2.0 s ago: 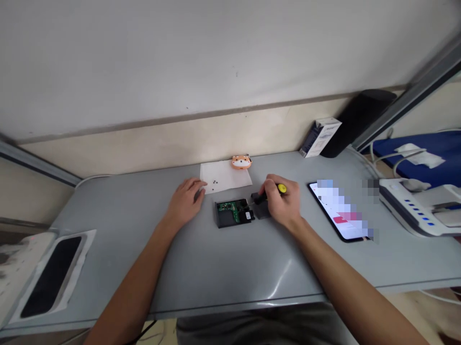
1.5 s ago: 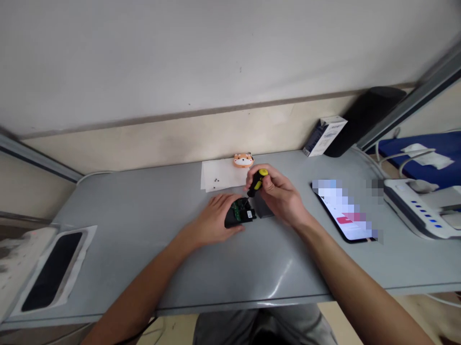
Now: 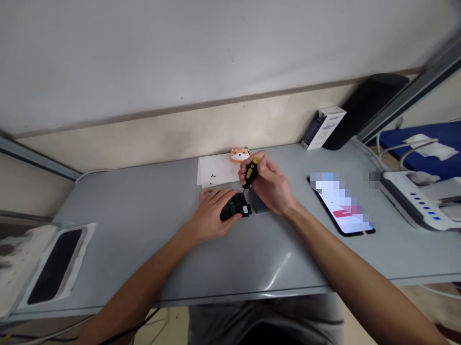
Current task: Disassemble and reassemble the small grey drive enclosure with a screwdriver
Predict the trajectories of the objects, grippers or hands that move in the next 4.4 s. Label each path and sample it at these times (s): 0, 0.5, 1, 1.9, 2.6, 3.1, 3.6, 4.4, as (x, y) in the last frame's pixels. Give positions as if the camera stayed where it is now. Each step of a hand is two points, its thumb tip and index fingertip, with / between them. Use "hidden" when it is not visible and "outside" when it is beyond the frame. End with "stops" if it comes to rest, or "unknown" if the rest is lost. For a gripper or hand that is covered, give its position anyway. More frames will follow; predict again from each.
right hand: (256, 154)/(253, 167) (260, 151)/(250, 167) (263, 152)/(252, 173) (266, 151)/(251, 176) (262, 154)/(251, 177) stops

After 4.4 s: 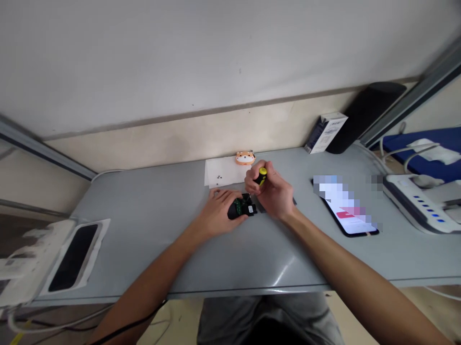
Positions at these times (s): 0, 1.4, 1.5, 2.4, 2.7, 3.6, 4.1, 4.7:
black and yellow screwdriver: (259, 180) (258, 184) (258, 183) (259, 183) (258, 183) (261, 178) (260, 178) (266, 171)
left hand: (245, 216)/(243, 201) (245, 216)/(245, 201) (245, 215)/(245, 201) (243, 213)/(243, 201) (243, 214)/(243, 202) (241, 212)/(242, 200) (243, 213)/(244, 199) (240, 205)/(241, 201)
right hand: (266, 157)/(257, 179) (267, 162)/(258, 184) (266, 161)/(258, 184) (266, 161)/(257, 184) (266, 162)/(256, 184) (270, 155)/(259, 177) (271, 152)/(260, 175) (276, 147)/(268, 167)

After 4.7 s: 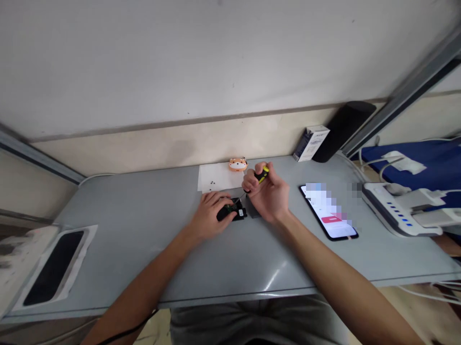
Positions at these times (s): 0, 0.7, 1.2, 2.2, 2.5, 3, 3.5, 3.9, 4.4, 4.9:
black and yellow screwdriver: (257, 179) (263, 175) (272, 174) (253, 184) (264, 176) (292, 166) (289, 180) (268, 189) (259, 190) (257, 190)
green circuit board: (233, 209) (230, 208) (234, 207) (247, 241) (243, 239) stops
dark grey enclosure base tray: (226, 212) (225, 212) (229, 210) (228, 209) (232, 208) (224, 210) (227, 211) (227, 208) (223, 205) (220, 202)
grey enclosure cover with red lettering: (254, 209) (254, 209) (254, 209) (254, 209) (254, 209) (254, 209) (278, 204) (261, 201) (252, 200) (251, 200)
left hand: (233, 212)/(234, 208) (234, 182)/(235, 183) (238, 217)/(242, 195) (247, 243)/(245, 225) (234, 214)/(233, 213) (229, 180)/(228, 183) (232, 225)/(235, 202) (218, 213)/(226, 213) (217, 210)/(223, 209) (245, 240)/(243, 230)
right hand: (266, 158)/(259, 176) (266, 150)/(261, 171) (269, 153)/(270, 166) (254, 166)/(256, 180) (268, 155)/(268, 173) (296, 147)/(287, 165) (274, 189)/(270, 181) (258, 198)/(253, 192) (245, 195)/(245, 192) (245, 194)/(246, 192)

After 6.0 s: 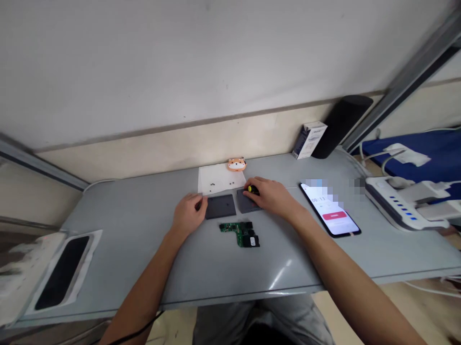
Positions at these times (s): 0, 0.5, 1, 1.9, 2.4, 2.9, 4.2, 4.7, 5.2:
black and yellow screwdriver: (256, 191) (257, 192) (265, 196) (243, 208) (244, 213) (258, 173) (262, 174) (255, 181) (253, 182)
green circuit board: (243, 233) (243, 233) (243, 233) (225, 204) (225, 207) (227, 208) stops
tiny black screw: (233, 183) (233, 183) (233, 183) (233, 183) (233, 183) (233, 183) (231, 186) (226, 198) (225, 199)
left hand: (205, 198)/(198, 212) (204, 197)/(200, 211) (205, 197)/(200, 212) (202, 209)/(208, 204) (202, 209)/(206, 208) (231, 217)/(226, 195) (231, 210)/(228, 196) (222, 199)/(224, 200) (220, 198)/(222, 202)
right hand: (246, 192)/(246, 192) (246, 193)/(246, 193) (255, 198)/(253, 201) (233, 214)/(228, 208) (235, 221)/(229, 211) (273, 147)/(259, 164) (278, 157)/(268, 170) (269, 159)/(259, 175) (268, 156)/(258, 176)

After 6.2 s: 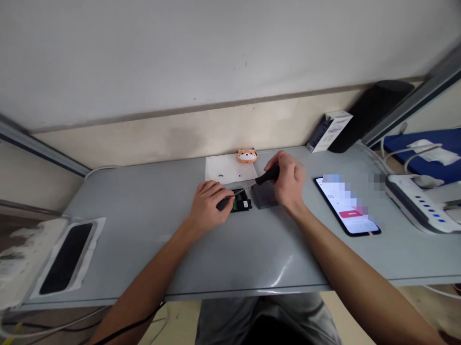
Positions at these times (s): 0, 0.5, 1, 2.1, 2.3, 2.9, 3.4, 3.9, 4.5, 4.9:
black and yellow screwdriver: (264, 177) (263, 174) (259, 176) (254, 179) (252, 179) (259, 175) (263, 173) (264, 175) (261, 168) (264, 172)
left hand: (231, 194)/(233, 199) (230, 193)/(231, 198) (239, 205)/(240, 183) (239, 206)/(241, 194) (238, 206)/(239, 196) (239, 207)/(240, 201) stops
right hand: (280, 150)/(267, 172) (275, 149)/(266, 164) (262, 160)/(259, 167) (249, 166)/(251, 171) (247, 171)/(248, 175) (249, 161)/(256, 168) (258, 157)/(263, 168) (258, 156)/(267, 166) (272, 148)/(255, 162) (266, 155)/(261, 169)

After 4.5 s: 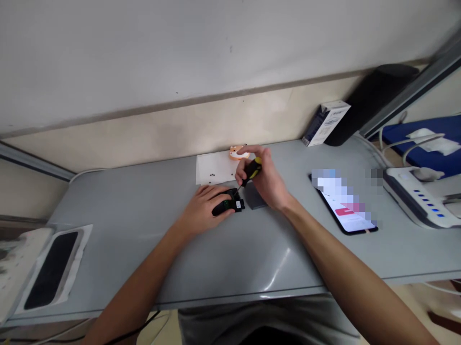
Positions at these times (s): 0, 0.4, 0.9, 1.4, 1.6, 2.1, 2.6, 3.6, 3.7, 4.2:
black and yellow screwdriver: (250, 172) (253, 177) (248, 173) (250, 170) (258, 158) (251, 164) (246, 169) (236, 176) (234, 177) (216, 176)
tiny black screw: (231, 173) (231, 173) (231, 173) (231, 173) (231, 173) (224, 182) (218, 189) (211, 196) stops
left hand: (231, 209)/(233, 203) (232, 209)/(233, 202) (231, 209)/(233, 203) (231, 209)/(233, 202) (230, 208)/(232, 203) (212, 190)/(215, 187) (215, 190)/(216, 191) (201, 196)/(212, 197) stops
right hand: (260, 151)/(244, 164) (254, 159)/(251, 172) (254, 153)/(239, 163) (251, 153)/(252, 161) (261, 146)/(261, 152) (260, 149)/(255, 157) (259, 149)/(252, 163) (239, 164)/(239, 169) (238, 165)/(239, 170) (207, 168)/(221, 173)

